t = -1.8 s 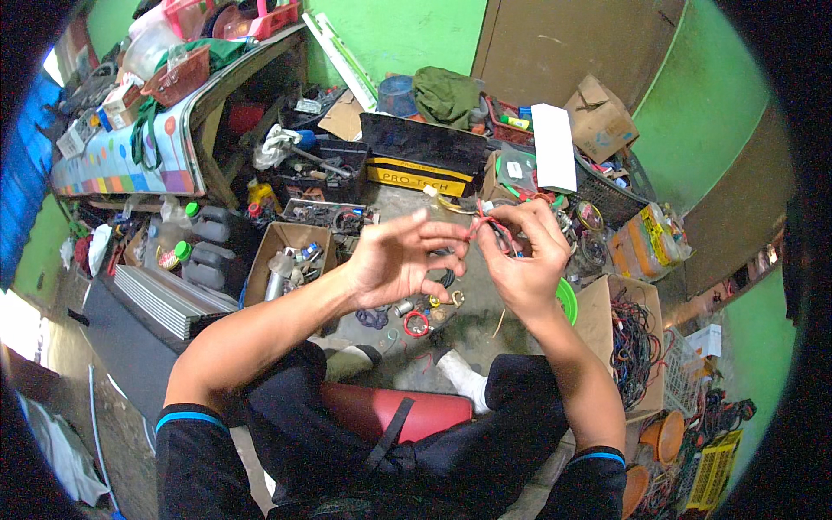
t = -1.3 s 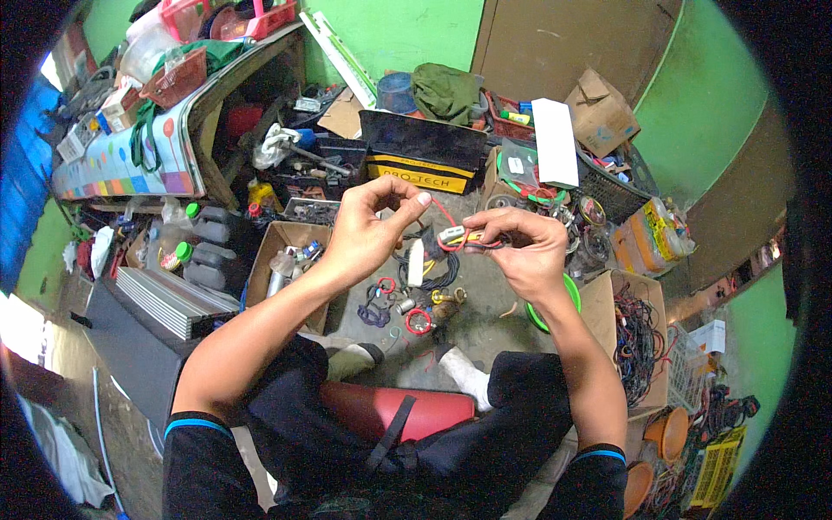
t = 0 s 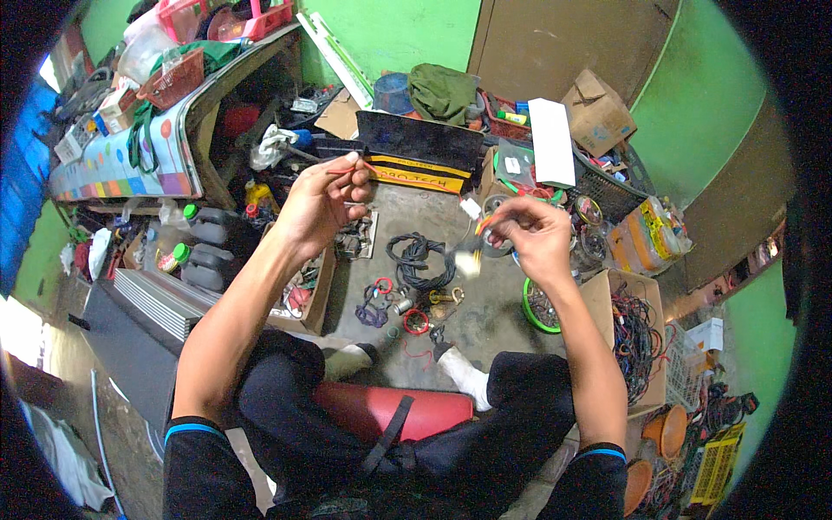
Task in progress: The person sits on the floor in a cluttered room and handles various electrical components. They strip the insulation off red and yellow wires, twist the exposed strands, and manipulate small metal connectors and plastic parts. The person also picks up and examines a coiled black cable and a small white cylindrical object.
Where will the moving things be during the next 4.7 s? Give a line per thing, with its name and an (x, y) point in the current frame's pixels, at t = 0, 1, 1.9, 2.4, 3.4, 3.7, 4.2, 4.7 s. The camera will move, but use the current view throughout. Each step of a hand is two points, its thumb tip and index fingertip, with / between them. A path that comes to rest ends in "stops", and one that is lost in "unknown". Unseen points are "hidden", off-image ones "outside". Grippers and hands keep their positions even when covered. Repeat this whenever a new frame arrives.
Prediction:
red and yellow wire harness with white connectors: (477, 234) (455, 258) (435, 245) (438, 224) (449, 220) (448, 214) (456, 232) (432, 237)
left hand: (360, 157)/(356, 180) (417, 260)/(443, 223) (413, 240)/(407, 256) (414, 204)/(407, 234) (416, 220)/(413, 232) (418, 221)/(418, 214) (436, 245)/(451, 220) (430, 221)/(442, 205)
right hand: (495, 220)/(495, 213) (444, 247)/(444, 242) (479, 231)/(475, 215) (449, 241)/(445, 232) (522, 201)/(523, 198) (530, 199)/(531, 197) (538, 191)/(533, 189) (498, 213)/(505, 203)

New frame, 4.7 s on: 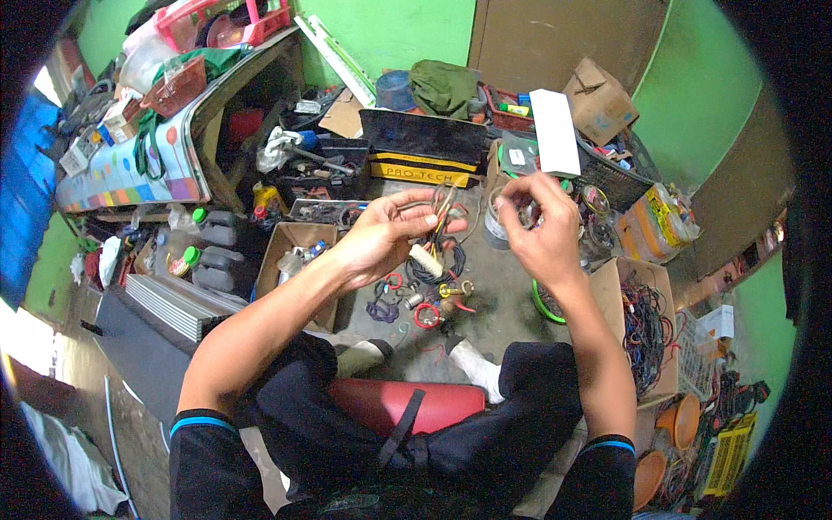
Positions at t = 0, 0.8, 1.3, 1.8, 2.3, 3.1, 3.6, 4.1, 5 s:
red and yellow wire harness with white connectors: (439, 227) (431, 224) (435, 220) (429, 215) (435, 214) (453, 202) (479, 182) (483, 195) (470, 220)
left hand: (437, 212)/(448, 196) (431, 220)/(427, 192) (440, 230)/(420, 213) (440, 222)/(414, 216) (443, 220)/(421, 220) (424, 214)/(394, 196) (393, 216)/(377, 209) (447, 196)/(453, 208) (456, 198)/(456, 205)
right hand: (503, 201)/(510, 192) (457, 238)/(462, 238) (445, 257)/(451, 243) (447, 243)/(462, 247) (446, 235)/(458, 220) (468, 214)/(475, 216) (535, 191)/(535, 197) (504, 208)/(492, 216) (467, 241)/(464, 249)

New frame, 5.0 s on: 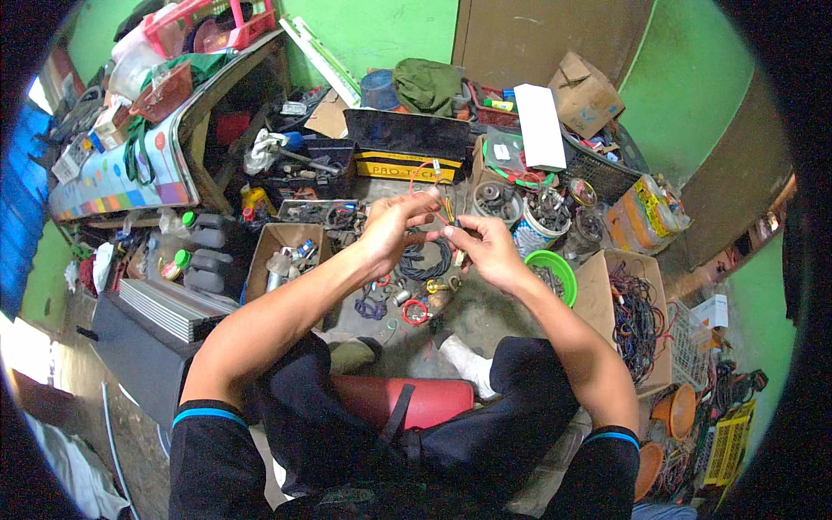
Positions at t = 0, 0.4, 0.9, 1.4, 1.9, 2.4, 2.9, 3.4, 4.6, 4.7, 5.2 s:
red and yellow wire harness with white connectors: (446, 214) (425, 227) (625, 276) hidden hidden hidden hidden hidden hidden hidden hidden
thick red cable: (415, 311) (415, 311) (415, 311) (415, 311) (415, 311) (415, 311) (415, 311) (415, 311) (410, 195) (420, 204) (423, 225)
coiled black cable: (422, 256) (422, 256) (422, 256) (422, 256) (422, 256) (416, 249) (402, 238) (424, 250) stops
left hand: (431, 193)/(432, 200) (396, 180)/(405, 182) (359, 221)/(362, 215) (375, 268)/(376, 252) (349, 302)/(352, 295) (348, 313)/(350, 304) (338, 289)/(336, 280) (337, 287)/(335, 273) (386, 199)/(395, 194) (390, 198)/(403, 196) (403, 204)/(415, 205)
right hand: (444, 235)/(441, 243) (453, 250)/(457, 254) (629, 279)/(634, 283) (634, 274)/(643, 268) (436, 250)/(430, 246) (416, 265)/(414, 247) (413, 231)/(418, 215) (444, 262)/(448, 250) (429, 193)/(435, 173) (440, 200)/(445, 175) (447, 209)/(453, 192)

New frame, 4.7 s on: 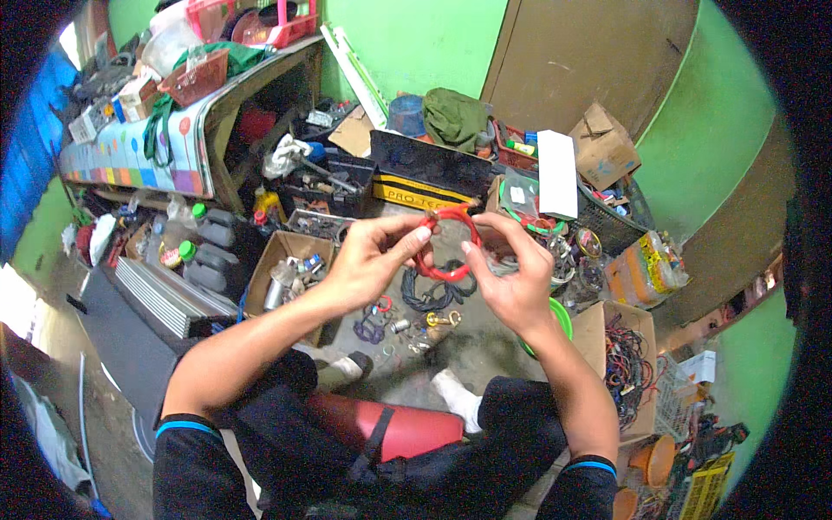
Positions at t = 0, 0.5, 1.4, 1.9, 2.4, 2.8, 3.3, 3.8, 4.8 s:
thick red cable: (447, 243) (447, 262) (437, 256) (452, 255) (459, 261) (441, 231) (438, 228) (441, 245) (444, 246)
left hand: (425, 235)/(435, 234) (438, 243)/(447, 245) (417, 216)/(416, 218) (435, 231)/(444, 230) (438, 246)/(442, 240) (430, 228)/(434, 220) (420, 232)/(423, 216) (421, 217)/(431, 212) (426, 242)/(436, 230)
right hand: (472, 244)/(482, 221) (477, 253)/(485, 238) (464, 259)/(453, 252) (475, 241)/(478, 226) (477, 239)/(479, 232) (461, 255)/(470, 239) (486, 252)/(481, 238) (530, 213)/(527, 203) (500, 234)/(510, 214)

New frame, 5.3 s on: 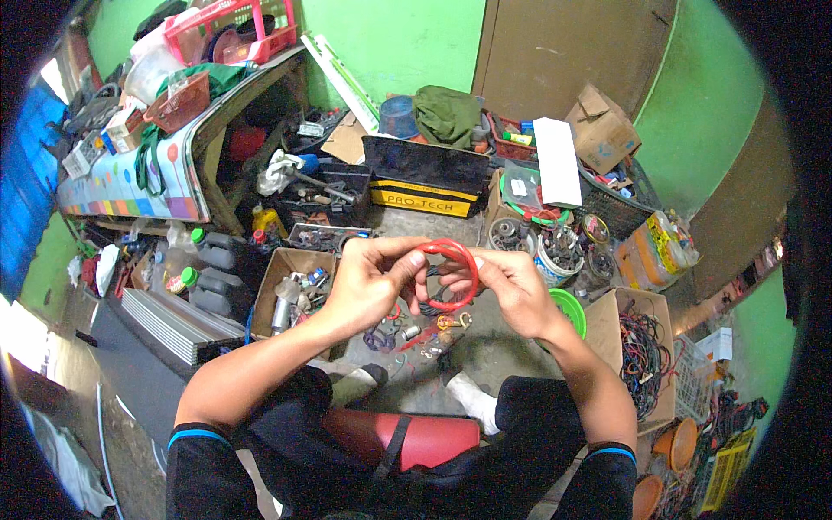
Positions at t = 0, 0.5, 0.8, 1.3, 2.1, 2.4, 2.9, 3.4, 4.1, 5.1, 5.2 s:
thick red cable: (446, 274) (451, 277) (457, 277) (464, 258) (437, 259) (434, 248) (416, 251) (402, 295) (406, 302) (405, 272) (402, 272)
left hand: (426, 257)/(442, 250) (428, 254)/(440, 257) (435, 260)/(442, 268) (433, 257)/(433, 248) (397, 216)/(410, 229) (373, 204)/(382, 231) (368, 198)/(380, 225) (354, 198)/(360, 220) (348, 192)/(347, 236) (330, 177)/(322, 228) (329, 182)/(325, 226)
right hand: (474, 258)/(453, 249) (469, 265)/(462, 250) (472, 266)/(465, 254) (494, 231)/(493, 225) (468, 282)/(474, 293) (454, 292)/(472, 262) (454, 300)/(447, 262) (432, 336)/(426, 317) (459, 334)/(444, 320) (441, 275)/(460, 308) (436, 282)/(457, 306)

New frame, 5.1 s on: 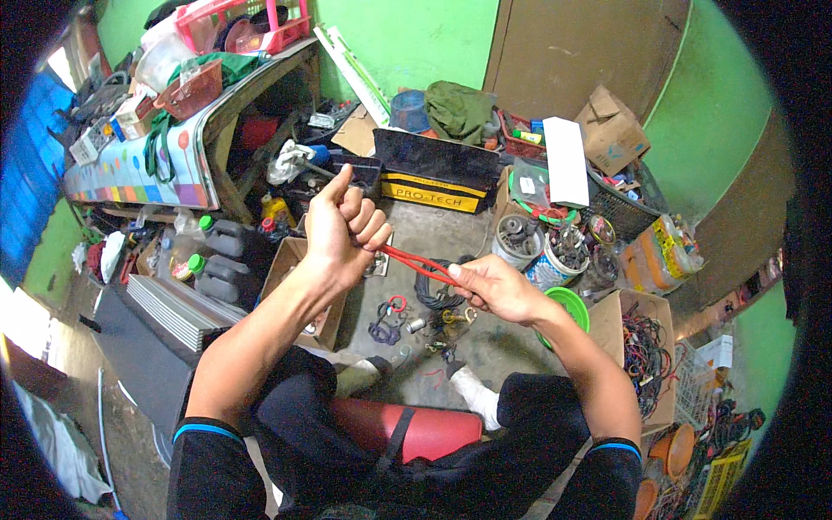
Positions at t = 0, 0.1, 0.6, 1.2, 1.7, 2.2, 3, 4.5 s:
thick red cable: (416, 263) (413, 262) (411, 270) (620, 291) (648, 351) hidden hidden hidden
small whitish connector piece: hidden hidden hidden (438, 326) (438, 326) (438, 326) (438, 326) (438, 285)
left hand: (344, 166)/(335, 216) (343, 170)/(338, 214) (347, 177)/(341, 214) (326, 192)/(338, 210) (308, 196)/(320, 216) (320, 193)/(329, 214) (374, 298)/(374, 288) (373, 270)/(370, 257)
right hand: (451, 267)/(468, 300) (446, 274)/(465, 298) (446, 288)/(462, 296) (621, 281)/(625, 289) (638, 377)/(645, 375) (659, 362)/(663, 362) (467, 324)/(462, 317) (450, 284)/(445, 275)

